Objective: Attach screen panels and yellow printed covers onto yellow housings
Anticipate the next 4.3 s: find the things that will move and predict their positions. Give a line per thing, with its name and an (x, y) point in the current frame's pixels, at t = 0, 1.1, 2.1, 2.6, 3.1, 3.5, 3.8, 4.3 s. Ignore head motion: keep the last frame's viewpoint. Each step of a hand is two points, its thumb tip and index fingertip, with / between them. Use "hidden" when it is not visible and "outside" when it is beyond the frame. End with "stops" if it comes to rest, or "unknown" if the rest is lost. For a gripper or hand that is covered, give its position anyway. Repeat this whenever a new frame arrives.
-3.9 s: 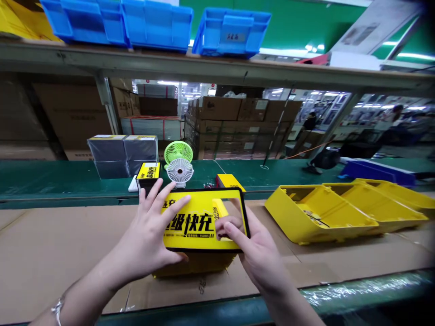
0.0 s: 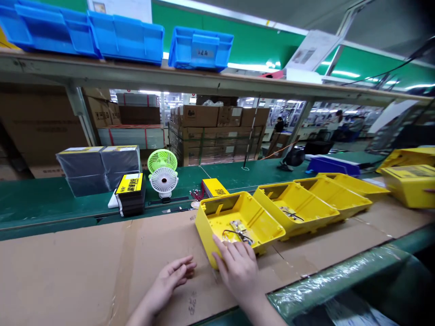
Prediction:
yellow plastic housing: (238, 227) (249, 222) (249, 222) (249, 222) (249, 222) (249, 222) (262, 218) (290, 211)
yellow plastic housing: (297, 207) (297, 207) (297, 207) (297, 207) (297, 207) (297, 207) (298, 199) (325, 194)
yellow plastic housing: (337, 197) (337, 197) (337, 197) (337, 197) (337, 197) (337, 197) (334, 190) (349, 185)
right hand: (218, 253)/(213, 235) (136, 296)/(133, 269) (136, 297)/(133, 272) unknown

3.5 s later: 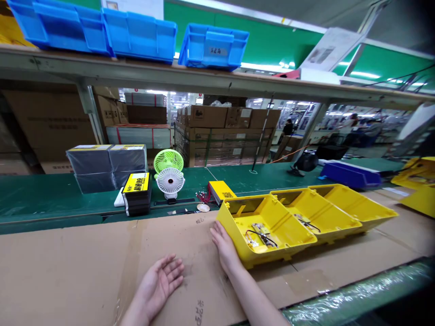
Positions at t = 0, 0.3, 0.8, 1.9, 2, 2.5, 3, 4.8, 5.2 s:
yellow plastic housing: (264, 230) (277, 226) (307, 220) stops
yellow plastic housing: (319, 214) (330, 211) (352, 205) (346, 204) stops
yellow plastic housing: (358, 205) (365, 200) (379, 195) (361, 190) stops
screen panel with yellow QR front, black back and wire: (222, 190) (222, 190) (222, 190) (221, 187) (221, 188) (207, 177) (156, 262) (160, 267) (158, 266)
left hand: (171, 258)/(174, 255) (171, 257)/(175, 255) (173, 256)/(176, 254) (176, 253)/(180, 253) (176, 253)/(179, 253) (175, 254)/(180, 252) (151, 248)/(169, 244) (150, 247)/(173, 242) (149, 247)/(168, 243)
right hand: (213, 227)/(217, 219) (229, 225)/(231, 218) (253, 211)/(254, 211) (219, 199)/(223, 197) (218, 198)/(223, 197) (226, 180)/(222, 181) (172, 307)/(164, 288) unknown

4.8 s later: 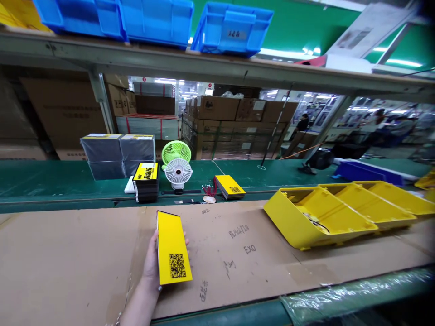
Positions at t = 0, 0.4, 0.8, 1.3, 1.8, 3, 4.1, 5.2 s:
screen panel with yellow QR front, black back and wire: (173, 247) (171, 245) (161, 235) (183, 227) (181, 238) (185, 234) stops
left hand: (161, 231)/(182, 228) (160, 231)/(177, 228) (156, 230)/(164, 227) (160, 230)/(155, 223) (156, 229)/(155, 226) stops

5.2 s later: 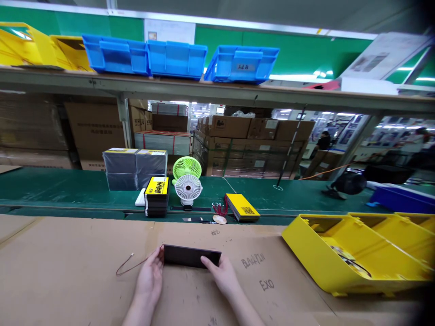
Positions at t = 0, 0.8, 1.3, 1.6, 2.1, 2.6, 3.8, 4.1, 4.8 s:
left hand: (160, 251)/(161, 245) (160, 251)/(161, 245) (160, 251)/(161, 246) (166, 251)/(165, 247) (165, 252)/(162, 243) (168, 251)/(167, 245) (178, 256)/(178, 263) (177, 255)/(179, 255) (173, 258)/(170, 253)
right hand: (203, 256)/(202, 251) (204, 256)/(202, 251) (203, 256)/(203, 252) (208, 252)/(207, 246) (208, 254)/(207, 249) (211, 252)/(210, 243) stops

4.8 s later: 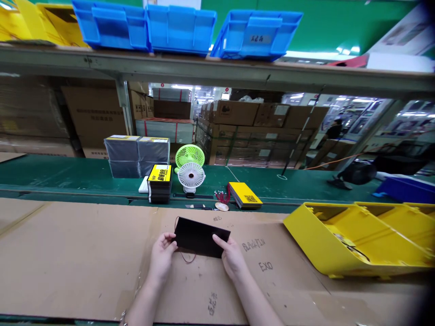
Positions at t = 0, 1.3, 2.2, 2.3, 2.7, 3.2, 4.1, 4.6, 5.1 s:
left hand: (177, 241)/(174, 236) (180, 245)/(174, 234) (181, 241)/(180, 243) (181, 241)/(179, 247) (182, 242)/(181, 239) (179, 239)/(182, 245) (178, 239)/(179, 241) (178, 237)/(177, 242) (176, 236)/(175, 239)

